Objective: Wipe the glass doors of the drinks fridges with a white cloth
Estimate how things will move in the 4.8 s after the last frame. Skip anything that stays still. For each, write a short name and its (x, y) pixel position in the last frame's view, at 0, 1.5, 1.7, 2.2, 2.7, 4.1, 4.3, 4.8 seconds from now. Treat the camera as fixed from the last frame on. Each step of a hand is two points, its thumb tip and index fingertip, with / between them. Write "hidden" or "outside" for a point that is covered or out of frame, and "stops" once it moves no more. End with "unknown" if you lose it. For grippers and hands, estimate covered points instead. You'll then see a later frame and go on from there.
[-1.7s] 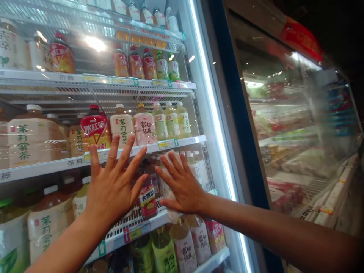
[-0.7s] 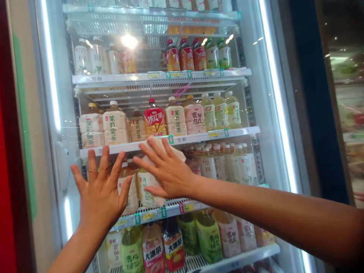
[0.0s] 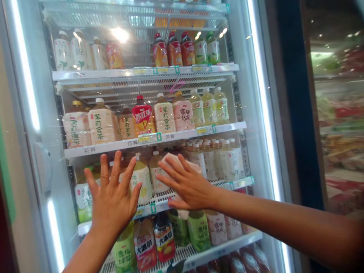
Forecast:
white cloth: (181, 171) (245, 187) (221, 186) (177, 208) (185, 190) (244, 192) (222, 205) (174, 205)
left hand: (139, 183)/(135, 159) (222, 186)/(233, 164) (201, 187)/(208, 165) (150, 211)/(148, 189) unknown
right hand: (167, 192)/(158, 162) (220, 183)/(231, 159) (203, 181)/(216, 158) (154, 218)/(149, 189) (163, 207)/(161, 182) (225, 183)/(241, 164) (207, 188)/(220, 168) (153, 210)/(156, 187)

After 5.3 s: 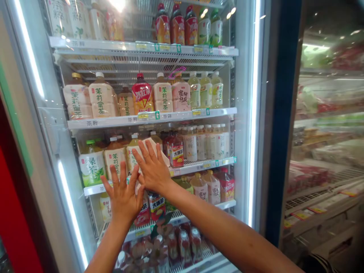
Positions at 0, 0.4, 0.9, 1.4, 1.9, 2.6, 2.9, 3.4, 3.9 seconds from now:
white cloth: (151, 159) (181, 158) (192, 179) (185, 178) (191, 194) (207, 181) (214, 169) (199, 187) (184, 197)
left hand: (142, 185)/(136, 168) (158, 183)/(157, 167) (164, 182)/(165, 167) stops
right hand: (135, 177)/(133, 155) (165, 166)/(170, 144) (178, 182)/(179, 164) (175, 177)/(179, 160) (182, 181)/(183, 166) (200, 175)/(207, 161) (206, 169)/(213, 153) (194, 176)/(201, 160) (172, 195)/(174, 178)

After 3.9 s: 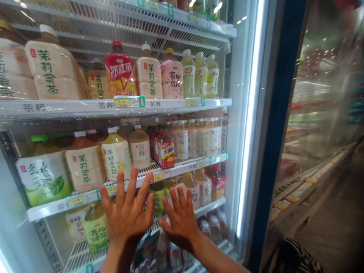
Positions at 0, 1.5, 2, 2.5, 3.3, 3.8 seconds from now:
white cloth: (176, 212) (205, 209) (223, 193) (213, 186) (146, 219) (121, 244)
right hand: (160, 208)/(163, 188) (191, 198)/(197, 181) (214, 187)/(224, 170) (205, 181)/(217, 162) (131, 221)/(131, 201) (105, 236)/(93, 218)

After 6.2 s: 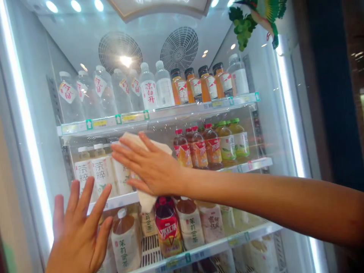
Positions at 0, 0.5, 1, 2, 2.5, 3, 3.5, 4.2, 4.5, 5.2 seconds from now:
white cloth: (146, 167) (143, 134) (156, 85) (266, 108) (241, 112) (218, 154) (217, 161) (208, 195) (196, 173) (170, 204)
left hand: (106, 218)/(109, 191) (120, 120)/(114, 87) (146, 120)/(144, 88) (270, 99)/(256, 74) (215, 124)/(214, 100) (188, 155)/(188, 130) (186, 171)/(185, 147) (183, 178)/(185, 156) (165, 192)/(167, 171) (142, 207)/(138, 188)
right hand: (129, 194)/(114, 168) (119, 131)/(111, 102) (143, 92)/(144, 63) (254, 91)/(259, 62) (230, 109)/(234, 79) (200, 144)/(209, 117) (198, 157)/(204, 134) (194, 179)/(196, 157) (178, 174)/(179, 150) (155, 202)/(150, 179)

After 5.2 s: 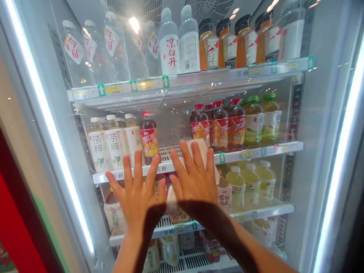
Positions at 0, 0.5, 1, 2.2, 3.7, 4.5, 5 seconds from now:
white cloth: (191, 176) (186, 176) (254, 155) (356, 138) (237, 150) (163, 170) (175, 186)
left hand: (158, 178)/(157, 157) (146, 194)/(141, 177) (201, 181)/(212, 159) (282, 159)/(295, 131) (215, 177)/(219, 148) (173, 172)/(168, 146) (187, 184)/(192, 159)
right hand: (172, 174)/(171, 149) (167, 179)/(163, 155) (232, 156)/(251, 130) (336, 129)/outside (246, 162)/(275, 115) (197, 166)/(210, 133) (200, 165)/(211, 135)

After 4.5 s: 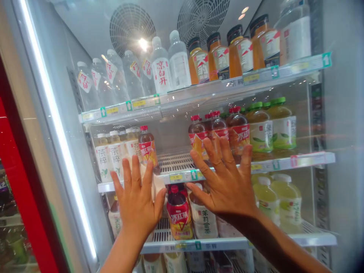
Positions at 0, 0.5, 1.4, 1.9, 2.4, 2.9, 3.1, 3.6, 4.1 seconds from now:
white cloth: (149, 186) (159, 202) (181, 237) (180, 212) (157, 214) (134, 233) (133, 236) (162, 212) (244, 214)
left hand: (162, 187)/(151, 164) (175, 200)/(175, 176) (200, 243)/(205, 224) (203, 222)/(206, 203) (176, 216)/(167, 197) (145, 229)/(129, 214) (151, 236)/(139, 219) (184, 223)/(176, 203) (267, 234)/(278, 208)
right hand: (185, 183)/(190, 152) (187, 182)/(190, 154) (240, 225)/(249, 209) (242, 226)/(249, 210) (241, 227)/(247, 210) (239, 226)/(246, 211) (240, 225)/(246, 211) (241, 226)/(247, 211) (317, 225)/(345, 205)

